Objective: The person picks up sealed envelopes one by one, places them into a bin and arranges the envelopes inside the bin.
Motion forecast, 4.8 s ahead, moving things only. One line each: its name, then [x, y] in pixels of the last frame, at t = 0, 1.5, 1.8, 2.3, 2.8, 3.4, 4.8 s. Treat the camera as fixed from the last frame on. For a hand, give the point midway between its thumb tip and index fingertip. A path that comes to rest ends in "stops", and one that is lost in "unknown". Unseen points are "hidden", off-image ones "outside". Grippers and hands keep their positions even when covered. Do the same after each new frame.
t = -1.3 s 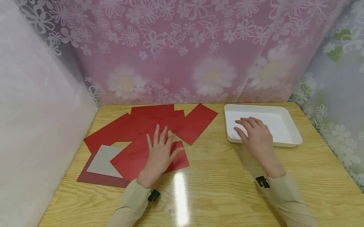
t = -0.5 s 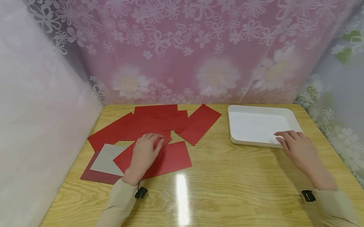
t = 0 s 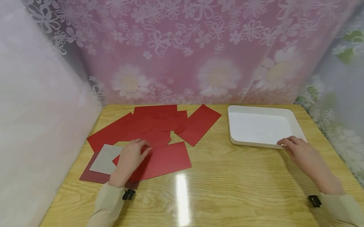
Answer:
white plastic tray: [266, 127] [260, 132] [256, 134] [250, 138] [245, 140] [237, 143] [229, 145]
left hand: [155, 149] [150, 158] [150, 159] [151, 159] [150, 159] [149, 157] [147, 151]
right hand: [283, 146] [281, 152] [279, 154] [274, 158] [269, 161] [261, 164] [252, 166]

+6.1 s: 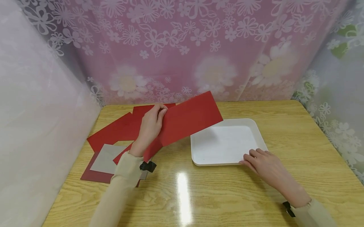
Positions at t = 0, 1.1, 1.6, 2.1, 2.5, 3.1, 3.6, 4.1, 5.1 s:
red envelope: [187, 118] [223, 140] [223, 146] [224, 149] stops
left hand: [171, 111] [212, 126] [214, 136] [213, 141] [213, 140] [213, 139] [213, 135] [192, 119] [136, 139]
right hand: [248, 164] [253, 163] stops

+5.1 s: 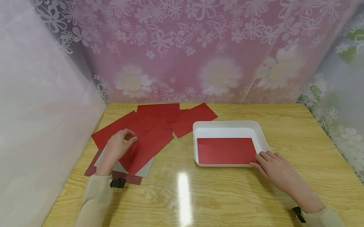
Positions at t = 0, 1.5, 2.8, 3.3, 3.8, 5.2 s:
red envelope: [144, 148] [146, 148] [148, 137] [158, 129] [177, 120] [225, 138]
left hand: [140, 137] [136, 149] [135, 132] [145, 124] [164, 115] [216, 128]

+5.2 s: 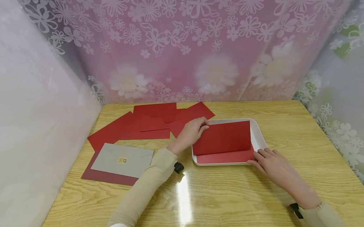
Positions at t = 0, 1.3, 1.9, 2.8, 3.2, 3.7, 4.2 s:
red envelope: [222, 137] [224, 149] stops
left hand: [213, 127] [213, 141] [212, 131] [180, 128] [153, 128] [130, 140] [125, 152]

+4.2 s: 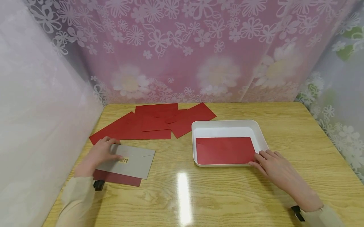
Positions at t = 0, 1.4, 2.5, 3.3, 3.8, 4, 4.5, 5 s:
grey envelope with gold seal: [123, 160] [128, 159] [142, 145] [172, 136] [196, 128] [207, 128] [224, 135] [224, 144]
left hand: [126, 152] [129, 151] [140, 134] [170, 124] [192, 115] [202, 116] [221, 121] [221, 131]

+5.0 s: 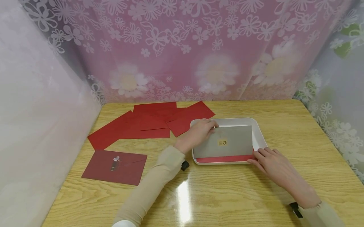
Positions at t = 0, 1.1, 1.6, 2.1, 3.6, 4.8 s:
maroon envelope with flower design: [114, 167] [114, 167] [114, 167] [114, 167] [114, 166] [125, 166]
left hand: [220, 130] [217, 133] [204, 128] [180, 125] [120, 158] [126, 160]

